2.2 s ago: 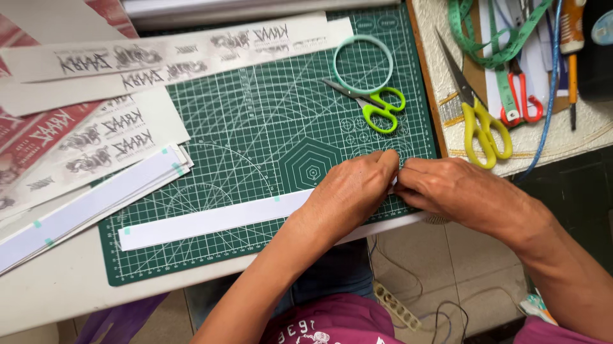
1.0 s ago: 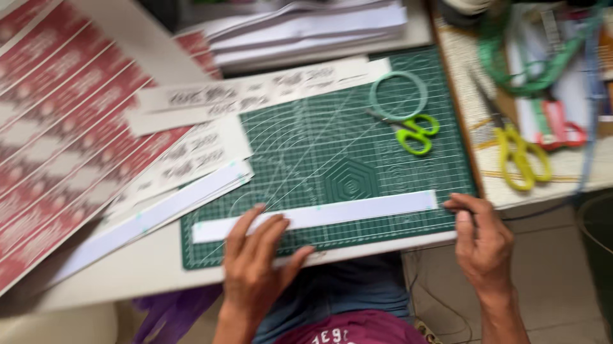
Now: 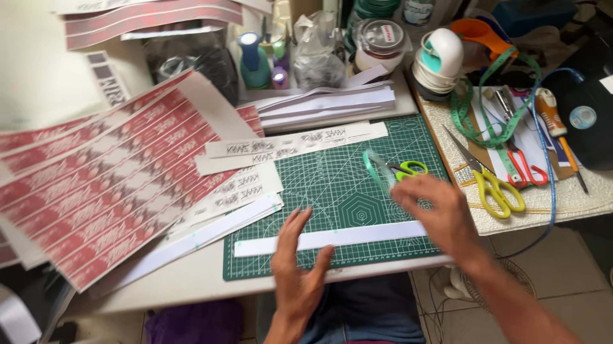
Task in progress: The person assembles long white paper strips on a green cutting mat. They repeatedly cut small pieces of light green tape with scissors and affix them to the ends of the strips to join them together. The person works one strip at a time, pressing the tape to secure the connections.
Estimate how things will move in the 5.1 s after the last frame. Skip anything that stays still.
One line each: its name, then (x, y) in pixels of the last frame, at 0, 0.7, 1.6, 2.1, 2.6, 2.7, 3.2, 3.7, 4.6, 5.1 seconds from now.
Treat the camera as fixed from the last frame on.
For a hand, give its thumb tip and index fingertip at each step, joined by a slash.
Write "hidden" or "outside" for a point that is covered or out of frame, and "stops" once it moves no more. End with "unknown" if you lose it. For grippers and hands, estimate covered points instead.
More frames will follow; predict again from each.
light green tape roll: (380, 173) (353, 251) (367, 275) (367, 291) (369, 321) (367, 321) (338, 318) (339, 322) (345, 321) (345, 321)
small green-handled scissors: (400, 169) (400, 169) (400, 169) (400, 169) (400, 169) (400, 169) (397, 181) (401, 275) (393, 281) (393, 279)
left hand: (334, 246)/(307, 213) (380, 274)/(349, 216) (389, 308)/(365, 236) (388, 313)/(369, 238) outside/(375, 269) outside/(372, 268) (351, 338)/(341, 257) (353, 342)/(343, 258) outside/(351, 260) outside/(350, 260)
right hand: (397, 200)/(395, 191) (386, 245)/(380, 224) (368, 244)/(372, 238) (369, 246)/(373, 239) (376, 277)/(368, 276) (390, 242)/(381, 241) (411, 187)/(403, 171) (428, 312)/(384, 266) (415, 312)/(376, 278) (415, 306)/(382, 277)

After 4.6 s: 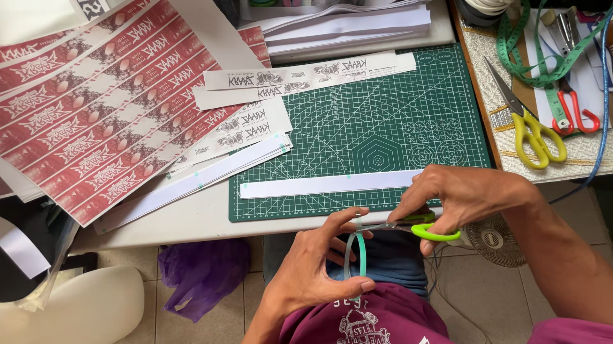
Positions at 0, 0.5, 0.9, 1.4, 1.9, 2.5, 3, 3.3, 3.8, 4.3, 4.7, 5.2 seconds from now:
light green tape roll: (355, 264) (355, 263) (340, 228) (339, 203) (376, 112) (373, 141) (374, 156) (375, 157) (382, 115) stops
small green-handled scissors: (410, 226) (410, 225) (433, 121) (429, 110) stops
small piece of light green tape: hidden hidden hidden (300, 177) (316, 174) (331, 182) (326, 181) (318, 181) (323, 183) (332, 187) (338, 190) (348, 194)
left hand: (369, 286)/(364, 204) (371, 287)/(363, 204) (364, 251)/(324, 177) (360, 223)/(303, 168) (371, 227)/(311, 176) (376, 228)/(325, 181) (369, 224)/(319, 179) (361, 220)/(313, 179) (365, 222)/(318, 180) (366, 221)/(322, 178) (339, 206)/(326, 186) (344, 200)/(340, 196)
right hand: (427, 258)/(387, 223) (428, 252)/(394, 223) (433, 131)/(444, 122) (364, 238)/(353, 222) (380, 147)/(378, 133) (349, 186)/(360, 177) (373, 153)/(377, 145) (381, 146)/(385, 132) (380, 123)/(386, 109) (346, 186)/(350, 177) (354, 186)/(363, 174) (353, 194)/(362, 180)

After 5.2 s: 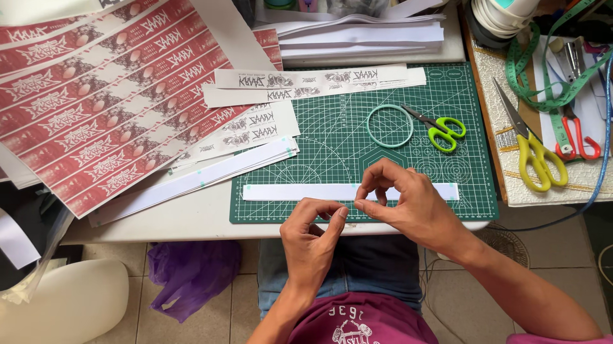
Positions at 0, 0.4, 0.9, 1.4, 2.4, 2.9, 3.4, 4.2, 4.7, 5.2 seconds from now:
left hand: (347, 209)/(343, 206) (333, 227)/(343, 212) (312, 240)/(359, 222) (304, 240)/(359, 222) (346, 257)/(358, 229) (345, 197)/(343, 194) stops
right hand: (356, 204)/(366, 191) (381, 178)/(380, 162) (362, 196)/(358, 183) (361, 198)/(356, 184) (355, 202)/(356, 196) (359, 203)/(359, 196) (360, 207)/(366, 203) stops

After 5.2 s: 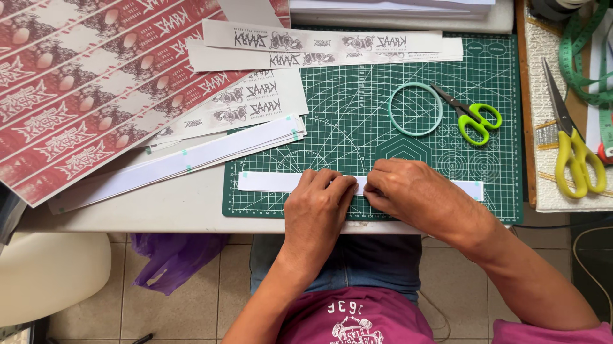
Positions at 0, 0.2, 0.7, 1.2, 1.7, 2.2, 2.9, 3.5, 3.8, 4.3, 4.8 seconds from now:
light green tape roll: (415, 109) (415, 109) (416, 104) (399, 128) (394, 176) (422, 168) (399, 166) (388, 173) (396, 173) (395, 183) (378, 174)
left hand: (352, 187)/(351, 182) (354, 184)/(352, 179) (355, 188)/(351, 178) (356, 180)/(349, 153) (399, 216)/(350, 118) (346, 165)/(370, 146) (364, 192)/(388, 167) (343, 170)/(362, 160) (352, 179)/(372, 172) (371, 193)/(389, 188) (353, 190)/(364, 183)
right hand: (370, 197)/(375, 189) (368, 192)/(372, 186) (434, 134)/(434, 121) (414, 161)/(412, 152) (410, 204)/(406, 196) (451, 190)/(441, 193) (434, 172)/(413, 175) (426, 189)/(409, 189) (427, 187)/(409, 186) (414, 196)/(406, 194) (418, 184)/(408, 178)

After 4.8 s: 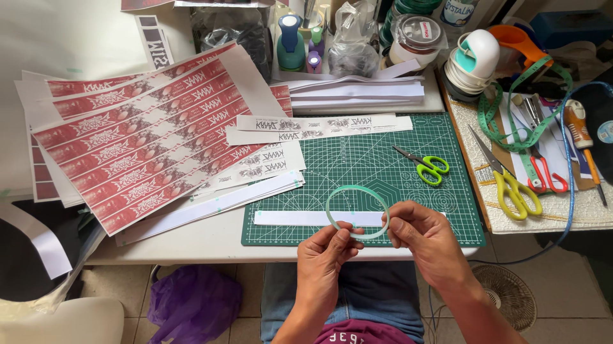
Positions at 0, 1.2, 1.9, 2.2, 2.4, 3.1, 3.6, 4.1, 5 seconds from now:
light green tape roll: (357, 212) (350, 207) (348, 212) (362, 209) (351, 222) (356, 239) (360, 251) (355, 250) (362, 259)
left hand: (343, 230)/(352, 225) (339, 228)/(349, 227) (340, 232)/(347, 225) (364, 249)/(309, 202) (368, 253)/(358, 207) (377, 269)/(362, 205) (384, 278)/(370, 220) (380, 270)/(364, 216) (378, 288)/(367, 229)
right hand: (393, 222)/(386, 220) (377, 235)/(373, 217) (384, 233)/(377, 221) (386, 236)/(379, 225) (378, 245)/(370, 237) (379, 254)/(376, 237) (380, 242)/(384, 233) (378, 256)/(373, 236) (378, 248)/(383, 236)

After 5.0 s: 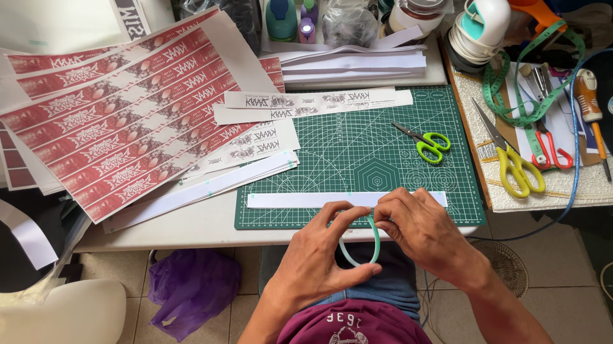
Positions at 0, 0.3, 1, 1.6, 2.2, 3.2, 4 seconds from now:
light green tape roll: (359, 240) (354, 250) (353, 272) (348, 282) (336, 274) (343, 279) (331, 235)
small green-handled scissors: (423, 141) (423, 141) (423, 141) (423, 143) (427, 242) (397, 256) (409, 186)
left hand: (375, 268)/(364, 210) (374, 275)/(368, 215) (374, 290)/(367, 234) (356, 296)/(364, 233) (345, 285)/(347, 225) (354, 293)/(357, 229) (350, 250)/(328, 193)
right hand: (375, 227)/(380, 216) (380, 232)/(378, 219) (370, 242)/(370, 229) (432, 154)/(430, 131) (442, 273)/(400, 230) (416, 297)/(382, 257) (408, 201)/(394, 177)

